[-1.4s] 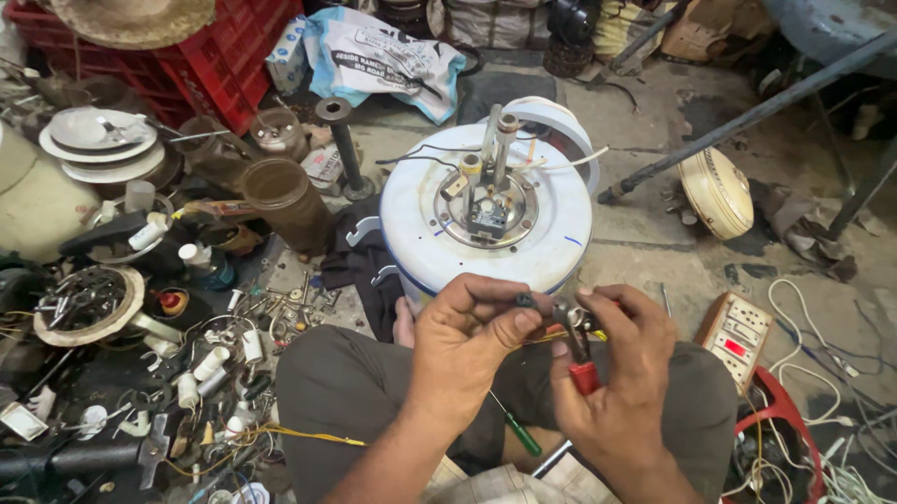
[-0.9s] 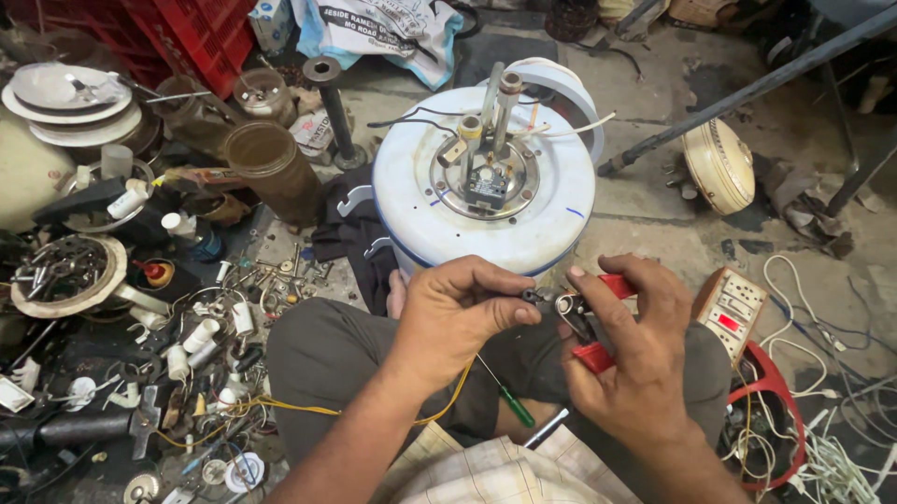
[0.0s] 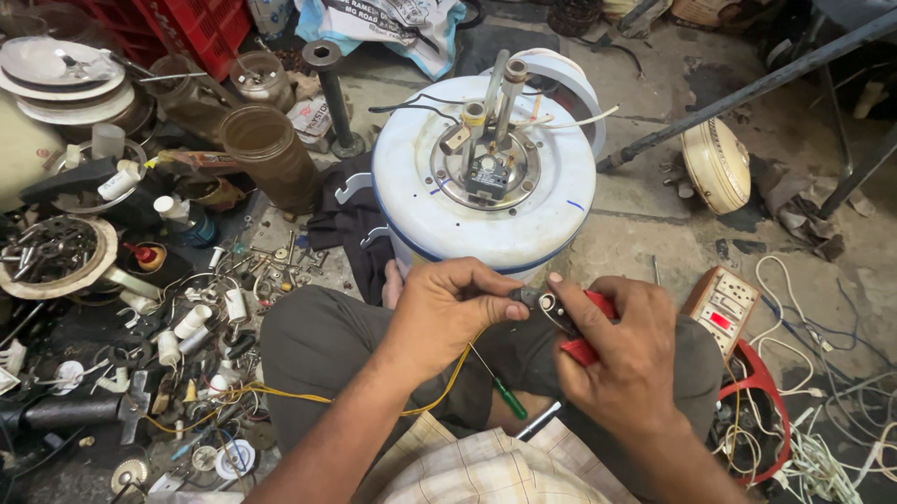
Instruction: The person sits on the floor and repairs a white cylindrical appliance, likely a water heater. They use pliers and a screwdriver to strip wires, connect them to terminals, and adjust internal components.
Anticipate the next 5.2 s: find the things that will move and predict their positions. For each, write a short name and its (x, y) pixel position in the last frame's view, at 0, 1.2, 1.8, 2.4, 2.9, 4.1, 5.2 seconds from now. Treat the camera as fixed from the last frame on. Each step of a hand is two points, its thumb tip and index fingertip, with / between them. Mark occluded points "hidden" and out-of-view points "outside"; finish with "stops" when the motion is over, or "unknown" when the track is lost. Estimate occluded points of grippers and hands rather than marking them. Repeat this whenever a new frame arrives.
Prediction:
white cylindrical water heater: (484, 182) (484, 182) (484, 182) (484, 182) (484, 182) (434, 164) (432, 165)
red-handled wire stripper: (575, 319) (573, 315) (574, 316) (573, 317) (577, 320) (532, 359) (532, 359)
small black rubber cap: (526, 295) (524, 297) (527, 302) (527, 299) hidden hidden (435, 126)
left hand: (520, 314)/(517, 295) (519, 308)/(517, 294) (524, 320)/(520, 298) (522, 312)/(517, 299) (504, 281)/(498, 264) (361, 123)/(353, 96) (406, 150)/(408, 108)
right hand: (565, 341)/(557, 277) (557, 333)/(556, 272) (566, 338)/(551, 276) (558, 335)/(549, 275) (560, 334)/(563, 277) (564, 168)/(568, 159) (448, 127)/(440, 109)

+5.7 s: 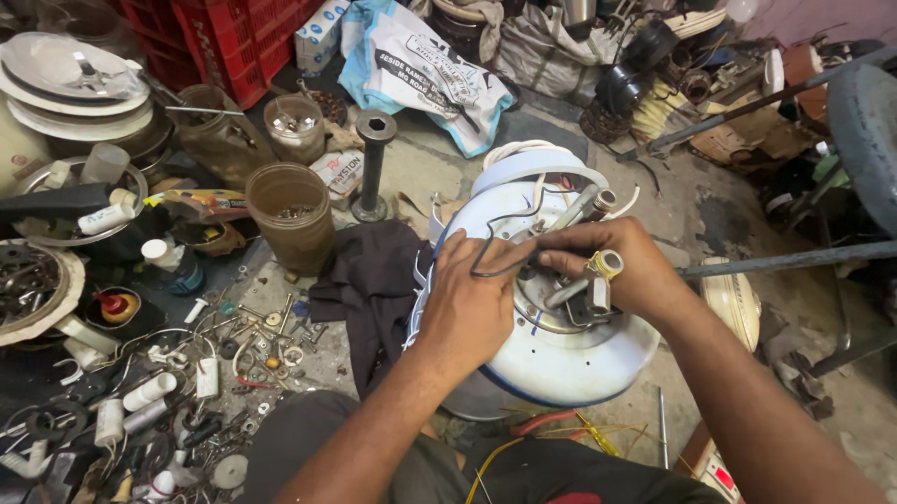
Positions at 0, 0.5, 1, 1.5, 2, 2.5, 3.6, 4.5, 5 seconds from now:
left hand: (510, 276)/(532, 242) (528, 248)/(533, 229) (528, 251)/(537, 238) (533, 250)/(534, 236) (526, 246)/(528, 238) (525, 248)/(523, 240) (527, 268)/(523, 241) (530, 266)/(548, 250) (539, 243)/(540, 227)

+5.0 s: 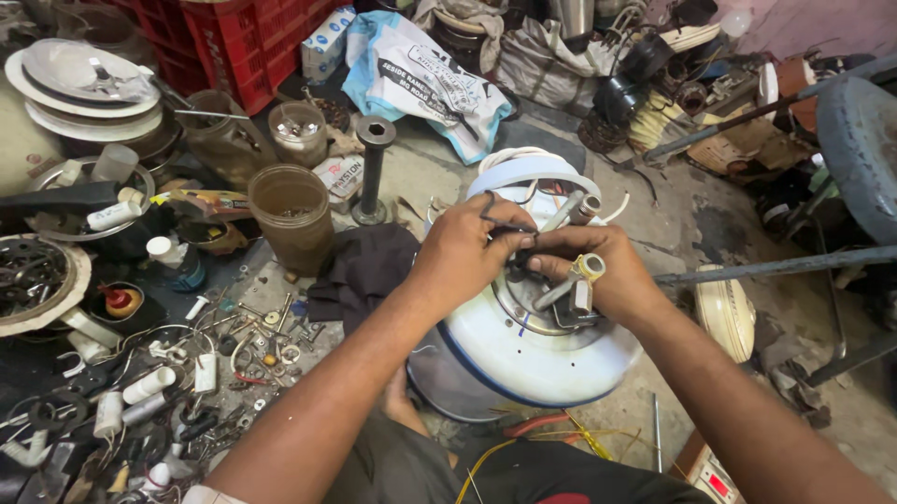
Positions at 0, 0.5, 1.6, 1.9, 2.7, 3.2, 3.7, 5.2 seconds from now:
white cylindrical water heater: (527, 305) (523, 302) (527, 306) (525, 305) (524, 310) (540, 315) (554, 312) (547, 305)
small black rubber cap: (521, 258) (526, 253) (516, 263) (515, 260) (517, 246) (520, 271) (533, 274) (523, 270)
left hand: (524, 240)/(525, 225) (529, 242)/(518, 231) (488, 264)/(510, 256) (493, 266)/(509, 256) (511, 260)/(526, 227) (513, 269)/(538, 249) (521, 276)/(541, 262) (522, 275)/(529, 260)
right hand: (537, 267)/(529, 249) (541, 254)/(536, 244) (535, 262)/(529, 249) (533, 259)/(527, 249) (532, 266)/(531, 262) (596, 266)/(597, 263) (657, 389)/(651, 381) (633, 303)/(631, 288)

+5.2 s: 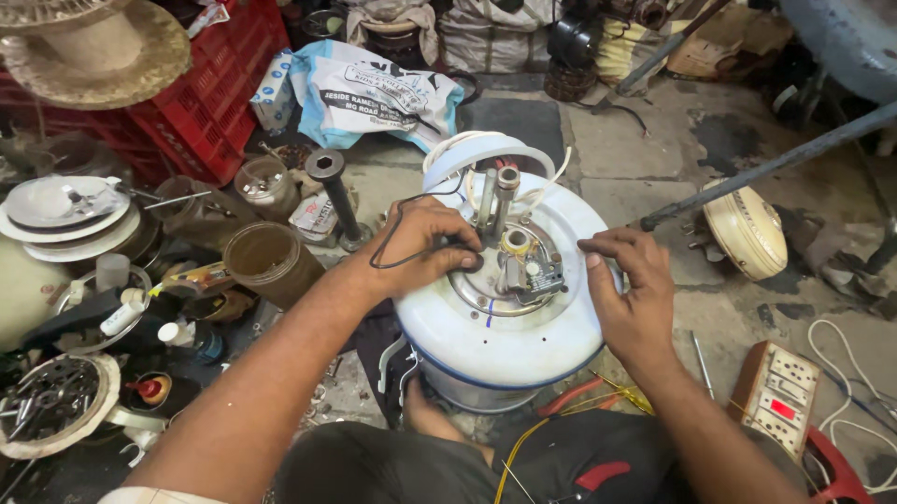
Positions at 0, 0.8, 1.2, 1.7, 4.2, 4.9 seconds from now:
white cylindrical water heater: (505, 287) (504, 290) (508, 292) (505, 300) (487, 294) (487, 294)
left hand: (473, 266)/(475, 249) (471, 273)/(456, 258) stops
right hand: (591, 260)/(585, 246) (596, 264)/(582, 253) (596, 265)/(583, 254) (593, 267)/(585, 248) (879, 493)/(879, 483) outside/(712, 483)

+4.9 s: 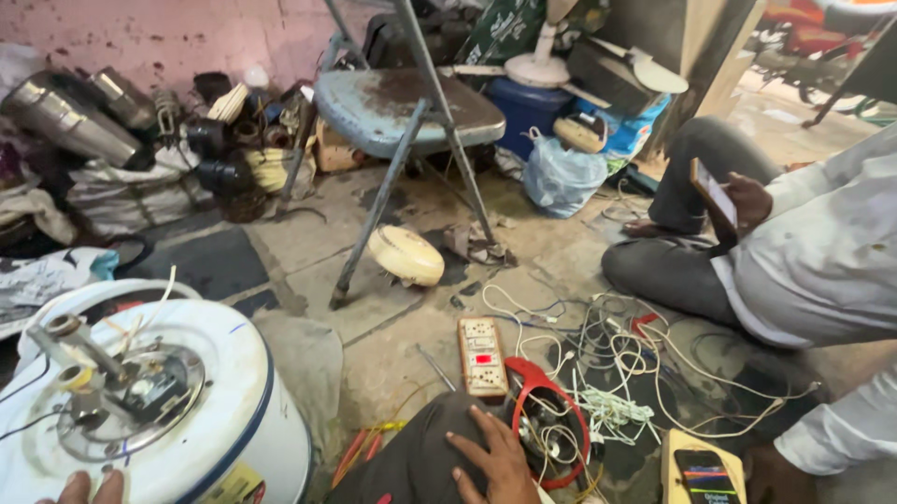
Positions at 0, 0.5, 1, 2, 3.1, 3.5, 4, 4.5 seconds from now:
white cylindrical water heater: (147, 413) (147, 413) (147, 413) (92, 423) (115, 444) (111, 445) (76, 451) (76, 451)
thin black wire: (31, 392) (31, 392) (31, 392) (31, 392) (31, 392) outside outside outside
right hand: (459, 472)/(452, 439) (458, 470)/(452, 433) (433, 416)/(428, 398) (153, 432)/(147, 379) outside (0, 380)/outside outside (29, 314)/(10, 306)

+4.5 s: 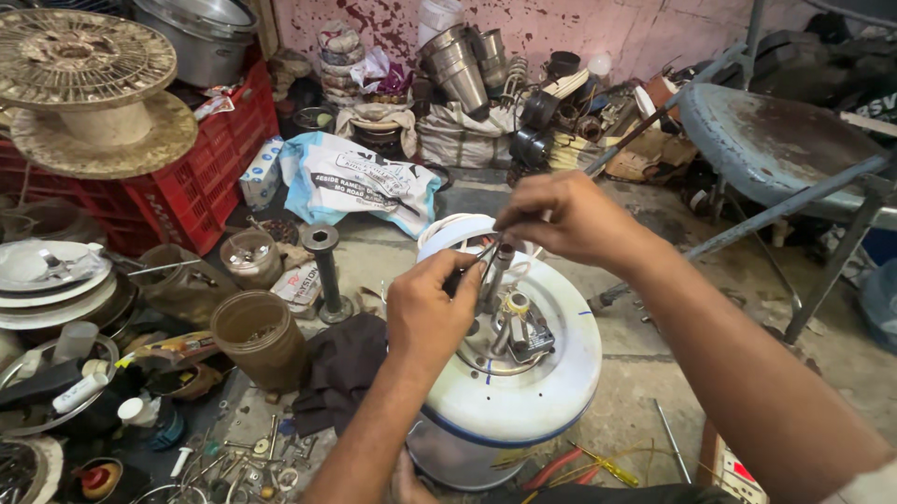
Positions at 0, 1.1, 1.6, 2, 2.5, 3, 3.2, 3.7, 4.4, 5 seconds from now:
thin black wire: (479, 255) (473, 239) (510, 212) (520, 224) (585, 265) stops
left hand: (483, 270)/(475, 260) (463, 240)/(458, 213) (498, 277)/(456, 227) (478, 282)/(459, 246) (440, 278)/(444, 251) (439, 312)/(409, 272) (446, 304)/(447, 262) (475, 298)/(478, 261) (474, 297)/(470, 263) (474, 296)/(468, 263)
right hand: (511, 240)/(504, 228) (487, 234)/(470, 213) (507, 233)/(521, 223) (501, 235)/(514, 231) (546, 264)/(547, 259) (554, 284)/(538, 277) (575, 330)/(574, 311) (593, 339)/(598, 308) (607, 339)/(613, 320) (596, 357)/(607, 328)

